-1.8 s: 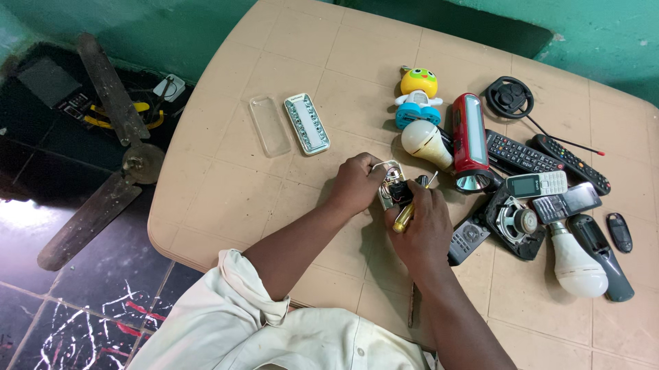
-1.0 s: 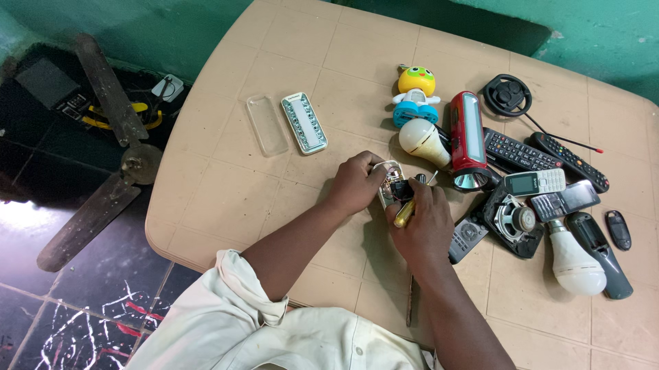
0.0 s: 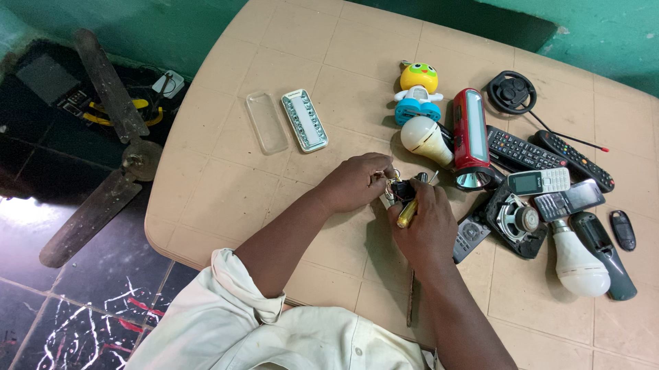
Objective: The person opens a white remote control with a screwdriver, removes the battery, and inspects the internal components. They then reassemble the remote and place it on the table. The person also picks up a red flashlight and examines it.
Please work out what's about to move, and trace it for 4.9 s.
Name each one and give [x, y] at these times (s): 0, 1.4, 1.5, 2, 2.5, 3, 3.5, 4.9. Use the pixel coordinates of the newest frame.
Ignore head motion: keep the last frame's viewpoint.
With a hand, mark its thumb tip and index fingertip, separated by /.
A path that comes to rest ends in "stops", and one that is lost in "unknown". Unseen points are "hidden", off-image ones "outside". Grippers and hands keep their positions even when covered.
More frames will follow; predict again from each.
left hand: [384, 183]/[388, 169] [382, 195]/[388, 182] [382, 195]/[386, 184] [384, 187]/[383, 180] [384, 185]/[383, 178] [383, 190]/[383, 179] [380, 190]/[382, 174] [375, 195]/[376, 176]
right hand: [396, 208]/[414, 183] [394, 208]/[411, 182] [394, 209]/[411, 183] [394, 213]/[409, 184] [392, 214]/[402, 199] [393, 213]/[397, 197] [395, 215]/[403, 193] [391, 196]/[402, 189]

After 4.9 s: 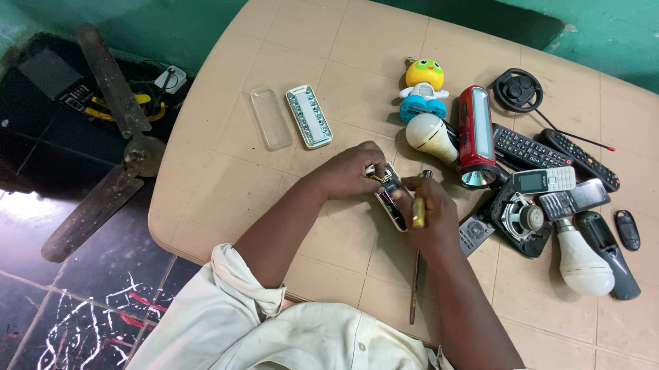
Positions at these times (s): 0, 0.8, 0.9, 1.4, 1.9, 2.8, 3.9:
white plastic device body: [391, 197] [386, 189] [383, 188] [378, 185] [380, 182] [390, 198] [390, 198]
clear plastic cover: [271, 117] [271, 117] [271, 117] [271, 117] [267, 106] [394, 155] [436, 177]
yellow-handled screwdriver: [419, 206] [401, 212] [402, 209] [414, 194] [400, 195] [430, 198] [460, 196]
left hand: [379, 193]/[381, 174] [371, 183]/[370, 178] [372, 183]/[369, 179] [350, 126]/[350, 116] [285, 125]/[259, 99] [380, 155]/[379, 150] [336, 125]/[299, 91]
right hand: [396, 195]/[407, 188] [391, 210]/[390, 194] [382, 207]/[394, 185] [389, 191]/[410, 168] [375, 200]/[396, 170] [412, 180]/[413, 168] [439, 188]/[446, 165]

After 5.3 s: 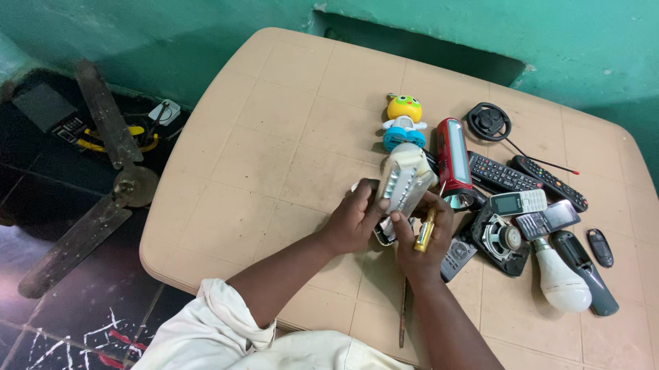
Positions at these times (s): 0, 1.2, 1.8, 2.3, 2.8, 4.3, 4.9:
white plastic device body: [383, 226] [383, 226] [383, 226] [383, 226] [383, 226] [373, 210] [358, 205]
clear plastic cover: [406, 183] [411, 205] [398, 205] [389, 199] [385, 195] [375, 205] [369, 198]
white LED panel: [404, 183] [409, 205] [397, 205] [388, 199] [385, 195] [374, 205] [367, 199]
yellow-handled screwdriver: [428, 226] [445, 222] [420, 226] [433, 224] [408, 221] [389, 233] [392, 224]
left hand: [388, 203]/[380, 196] [396, 237]/[402, 207] [380, 206]/[387, 179] [367, 179]/[377, 173] [361, 174]/[365, 173] [365, 187]/[354, 191] [359, 170]/[367, 159]
right hand: [393, 213]/[425, 195] [433, 206]/[428, 195] [383, 219]/[412, 191] [413, 205]/[416, 195] [379, 220]/[407, 189] [368, 232]/[397, 200] [361, 226]/[385, 195]

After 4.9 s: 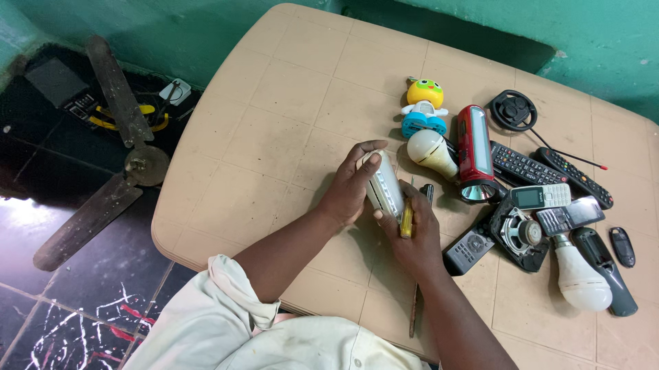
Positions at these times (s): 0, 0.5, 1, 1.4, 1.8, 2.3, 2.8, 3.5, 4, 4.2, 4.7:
yellow-handled screwdriver: [408, 214] [408, 213] [409, 216] [416, 213] [414, 215] [403, 217] [413, 219] [413, 224] [410, 227] [416, 229] [429, 220]
left hand: [377, 156]/[385, 145] [367, 153]/[372, 141] [355, 147]/[371, 144] [369, 175]/[373, 141] [370, 162]/[371, 140] [363, 149]/[366, 144] [360, 145]/[364, 146] [359, 150]/[370, 152] [360, 154]/[370, 159] [362, 154]/[372, 161] [363, 151]/[370, 168]
right hand: [375, 214]/[403, 183] [381, 211]/[399, 183] [380, 210]/[398, 183] [389, 206]/[404, 183] [386, 208]/[402, 184] [369, 219]/[392, 185] [383, 214]/[394, 182] [381, 221]/[402, 185] [376, 223]/[404, 186] [381, 220]/[410, 187] [392, 216]/[420, 186]

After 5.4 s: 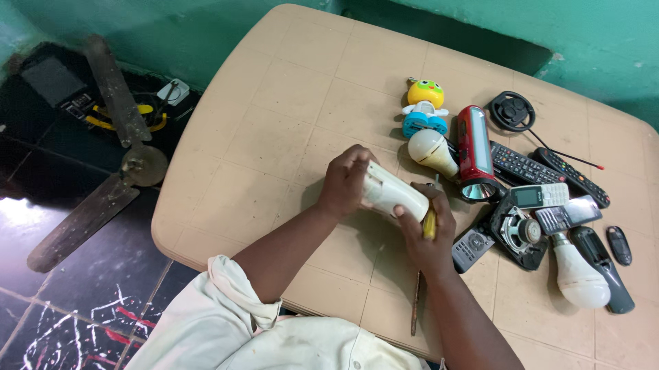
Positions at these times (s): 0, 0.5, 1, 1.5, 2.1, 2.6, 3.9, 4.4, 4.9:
white plastic device body: [393, 192] [395, 191] [396, 189] [403, 199] [404, 194] [397, 194] [414, 205] [424, 217] [419, 224]
clear plastic cover: hidden hidden hidden [396, 211] [404, 191] [397, 192] [404, 218] [415, 227] [412, 233]
white LED panel: hidden hidden hidden [398, 208] [403, 191] [396, 192] [407, 212] [418, 222] [414, 229]
yellow-handled screwdriver: [430, 217] [452, 216] [431, 216] [440, 225] [451, 218] [441, 214] [441, 222] [455, 235] [454, 234]
left hand: [369, 152]/[374, 165] [382, 166]/[391, 157] [364, 156]/[380, 157] [376, 163]/[389, 180] [397, 181]/[397, 165] [395, 182]/[395, 165] [400, 235]/[411, 195] [402, 242]/[415, 202] [409, 245]/[416, 208]
right hand: [399, 208]/[417, 190] [437, 193]/[407, 201] [393, 215]/[418, 185] [407, 219]/[425, 201] [440, 190]/[429, 208] [423, 202]/[418, 197] [412, 222]/[416, 196] [416, 233]/[435, 206] [431, 206]/[436, 207]

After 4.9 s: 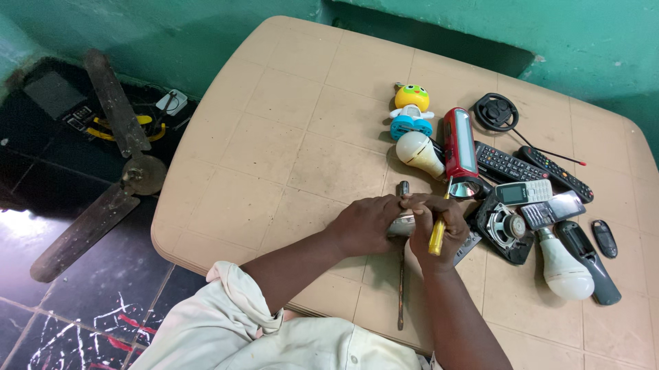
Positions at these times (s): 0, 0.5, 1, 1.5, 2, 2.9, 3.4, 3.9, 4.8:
white plastic device body: [403, 220] [354, 145] [309, 113] [325, 121] [317, 121] stops
yellow-handled screwdriver: [439, 229] [425, 214] [405, 213] [408, 212] [461, 193] [484, 208] [484, 205] [494, 221] [484, 237]
red flashlight: [460, 152] [460, 152] [460, 152] [460, 152] [459, 148] [399, 180] [400, 187] [409, 197] [408, 202]
left hand: [398, 242]/[404, 206] [350, 166]/[344, 126] [313, 125]/[321, 91] [333, 134]/[340, 100] [412, 205]/[412, 176] [368, 162]/[354, 140] [360, 161]/[364, 158] [365, 154]/[373, 175] [363, 159]/[368, 180]
right hand: [416, 203]/[421, 204] [404, 197]/[414, 191] [388, 208]/[405, 184] [390, 207]/[406, 189] [439, 187]/[479, 164] [468, 203]/[474, 185] [474, 201]/[474, 179] [471, 206]/[483, 199] [452, 220]/[476, 210]

